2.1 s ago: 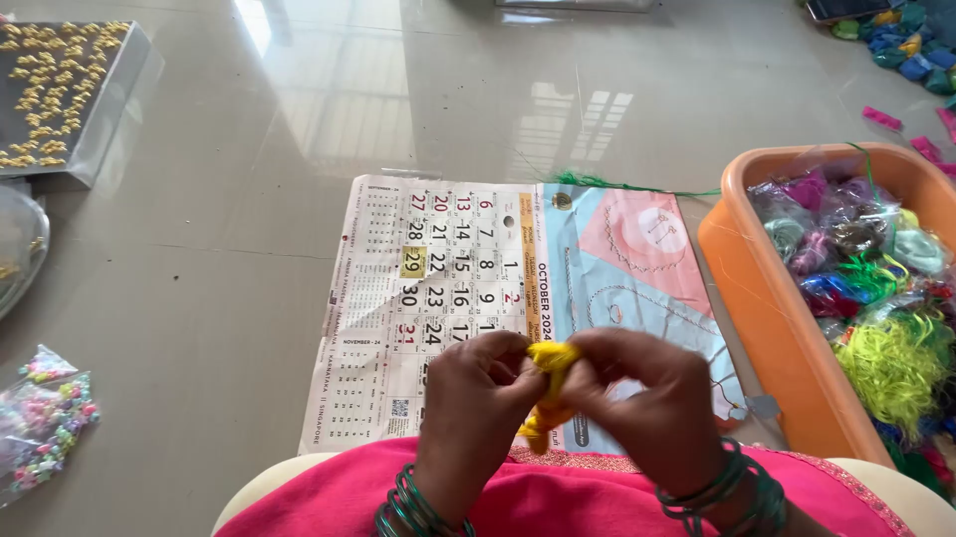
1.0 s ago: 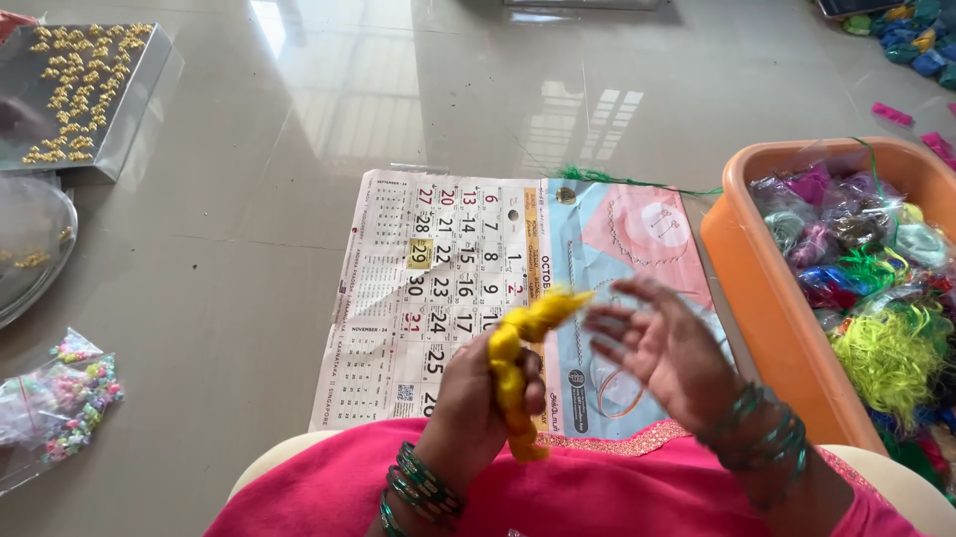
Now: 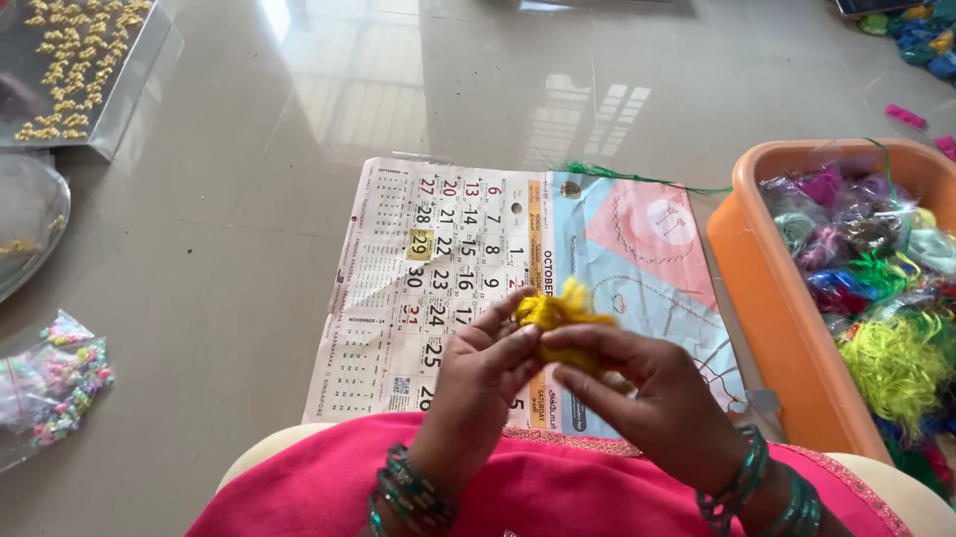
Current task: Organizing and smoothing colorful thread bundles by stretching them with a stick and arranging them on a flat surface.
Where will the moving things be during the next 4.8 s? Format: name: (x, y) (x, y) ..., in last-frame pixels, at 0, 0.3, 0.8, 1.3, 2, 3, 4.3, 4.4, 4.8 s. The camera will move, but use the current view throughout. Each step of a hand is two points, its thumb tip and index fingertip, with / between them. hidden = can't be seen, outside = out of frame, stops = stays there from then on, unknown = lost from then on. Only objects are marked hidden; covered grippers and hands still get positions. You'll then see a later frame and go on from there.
yellow thread bundle: (559, 316) (538, 324) (539, 344) (549, 348) (557, 335) (587, 359) (564, 348) (571, 333) (631, 277)
left hand: (529, 327)/(535, 289) (537, 335)/(537, 304) (538, 348)/(532, 346) (519, 337)/(541, 355) (537, 345)/(547, 359) (541, 352)/(549, 359) (568, 362)/(587, 359) (563, 360)/(574, 351) (478, 331)/(484, 276)
right hand: (563, 378)/(550, 342) (564, 356)/(559, 309) (551, 365)/(558, 336) (577, 361)/(552, 320) (607, 315)/(567, 323) (628, 326)/(592, 330) (602, 336)/(581, 320) (623, 305)/(605, 284) (726, 169)/(704, 137)

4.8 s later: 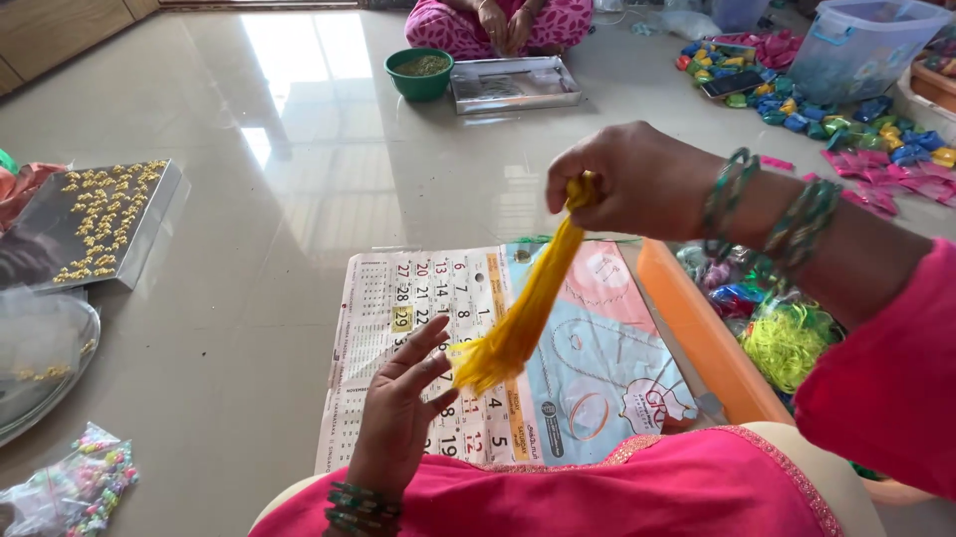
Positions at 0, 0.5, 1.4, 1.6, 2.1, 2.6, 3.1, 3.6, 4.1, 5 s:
yellow thread bundle: (535, 298) (528, 307) (549, 230) (569, 235) (570, 281) (537, 258) (571, 277) (541, 270) (545, 258) (544, 279)
left hand: (440, 359)/(443, 320) (465, 349)/(439, 278) (487, 334)/(481, 322) (510, 392)/(476, 351) (571, 272)/(533, 169) (532, 279)/(546, 265) (567, 317)/(520, 213) (498, 360)/(498, 345) (547, 255)/(554, 256) (561, 282)/(571, 290)
right hand: (575, 221)/(560, 204) (567, 221)/(555, 205) (603, 134)/(602, 130) (623, 125)/(623, 120) (558, 225)/(547, 216) (577, 207)/(559, 192) (580, 235)/(563, 213) (602, 186)/(579, 165) (572, 220)/(563, 202) (576, 256)/(553, 254)

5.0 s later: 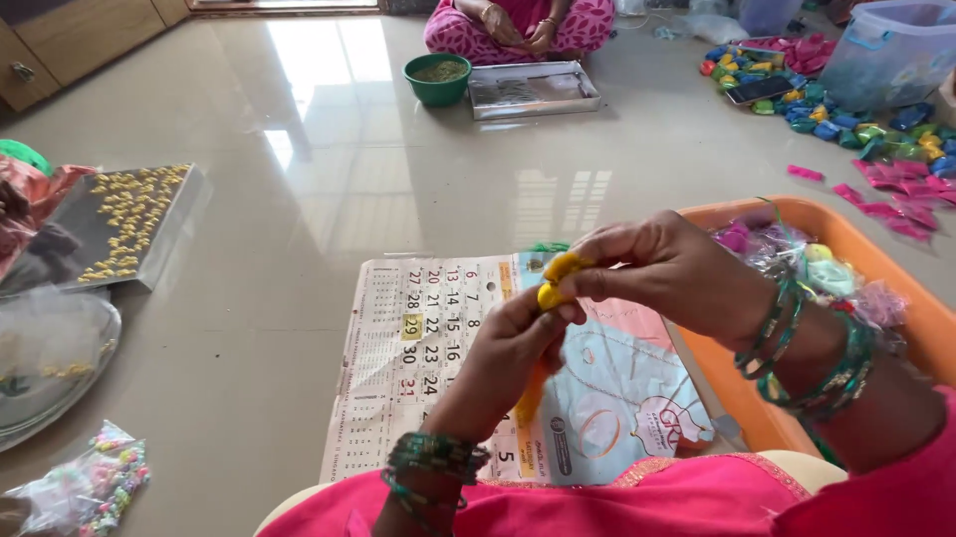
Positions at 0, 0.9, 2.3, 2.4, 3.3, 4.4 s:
yellow thread bundle: (547, 306) (544, 330) (573, 346) (574, 342) (594, 358) (593, 398)
left hand: (565, 308)/(576, 316) (542, 351)/(539, 343) (550, 372)/(545, 332) (548, 374)/(543, 330) (588, 383)/(583, 350) (567, 399)/(583, 407)
right hand: (579, 283)/(556, 280) (672, 236)/(636, 246) (663, 318)/(635, 311) (641, 332)/(622, 325) (628, 359)/(621, 398) (578, 430)/(555, 380)

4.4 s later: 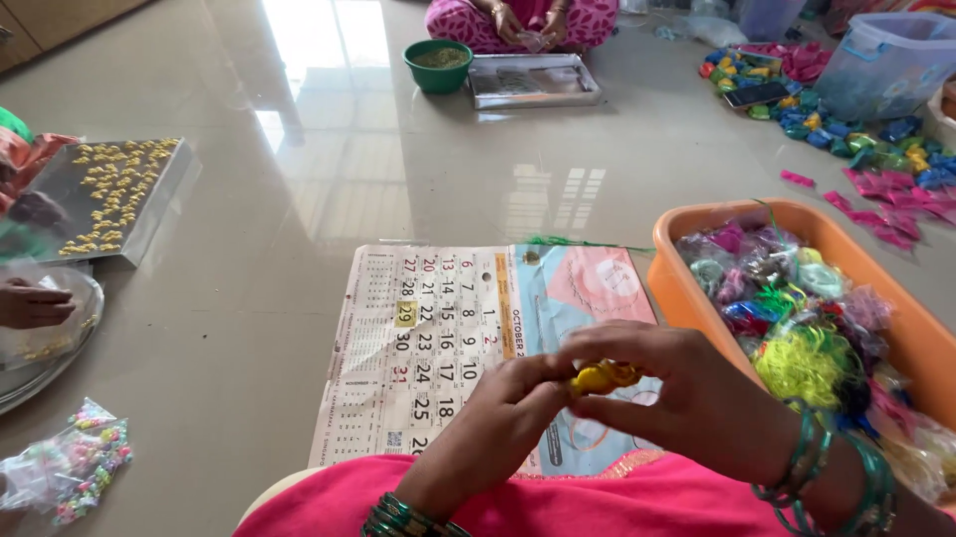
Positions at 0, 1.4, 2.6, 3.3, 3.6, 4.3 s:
yellow thread bundle: (595, 380) (558, 328) (554, 314) (574, 260) (553, 308) (439, 329)
left hand: (568, 381)/(582, 391) (520, 364)/(496, 276) (570, 339)/(495, 261) (551, 386)/(485, 304) (610, 259)/(604, 230) (415, 468)/(433, 445)
right hand: (581, 411)/(559, 361) (591, 282)/(570, 272) (571, 251)/(573, 234) (625, 148)/(628, 131) (575, 241)/(567, 225) (454, 244)/(459, 237)

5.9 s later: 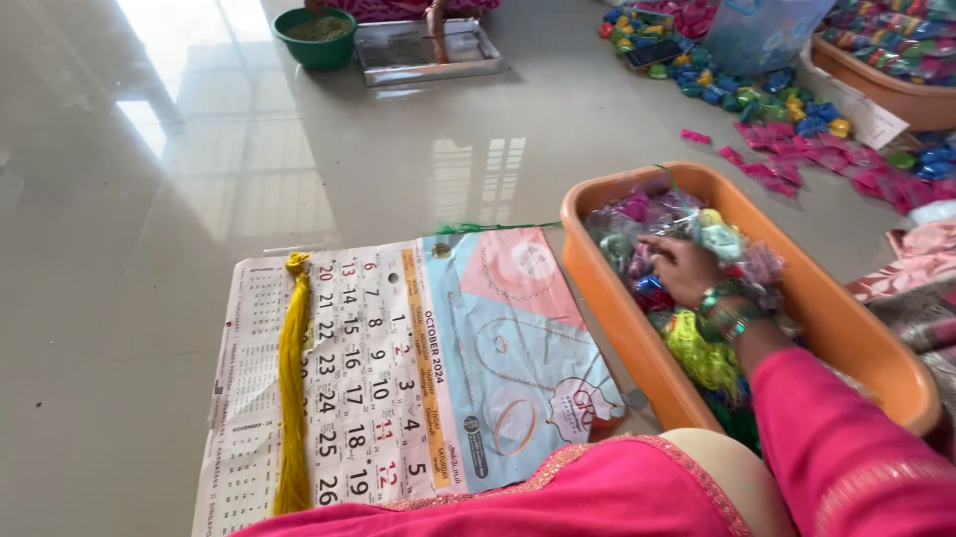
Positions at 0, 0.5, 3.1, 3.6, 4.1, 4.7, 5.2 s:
knotted pink thread bundle: (642, 258) (713, 241) outside (509, 478) (438, 435) (496, 512) outside
right hand: (658, 259)/(647, 244) (735, 252)/(742, 247) (651, 482)/(605, 463) (521, 452)/(489, 433) (420, 342)/(388, 309) (653, 439)/(630, 424) outside

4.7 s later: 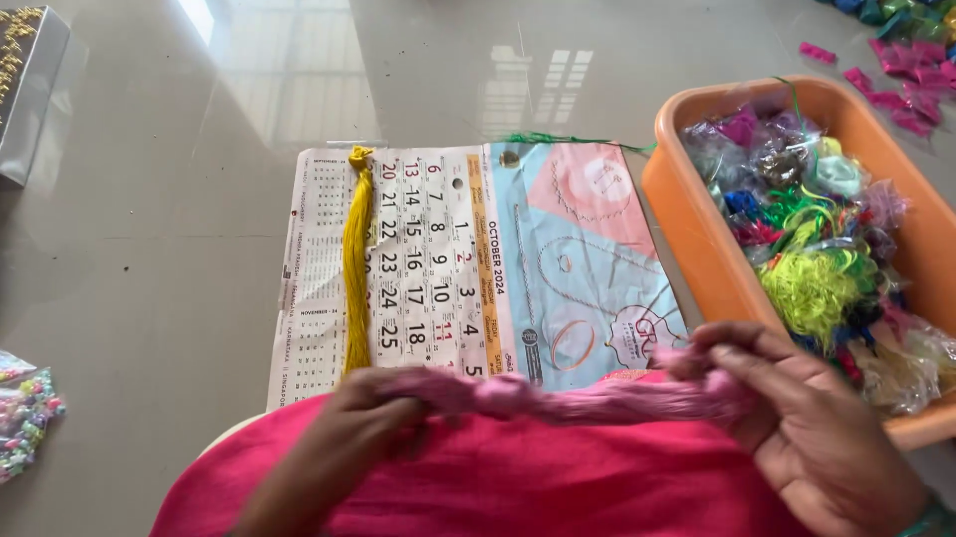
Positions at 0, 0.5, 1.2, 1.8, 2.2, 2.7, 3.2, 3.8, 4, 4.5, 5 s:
knotted pink thread bundle: (560, 401) (317, 515) (338, 518) (310, 530) (336, 504) (409, 485) (411, 499) outside outside outside outside
left hand: (422, 404)/(455, 397) outside outside outside outside outside outside/(323, 530) outside/(438, 509) (442, 528)/(440, 500) (459, 519)/(451, 486) outside
right hand: (730, 356)/(704, 341) (542, 447)/(527, 433) (494, 455)/(486, 444) (433, 480)/(417, 445) (474, 479)/(464, 490) (539, 442)/(558, 490) (546, 462)/(536, 473) (524, 466)/(497, 412) (484, 527)/(454, 460) (483, 497)/(463, 436) outside/(511, 502)

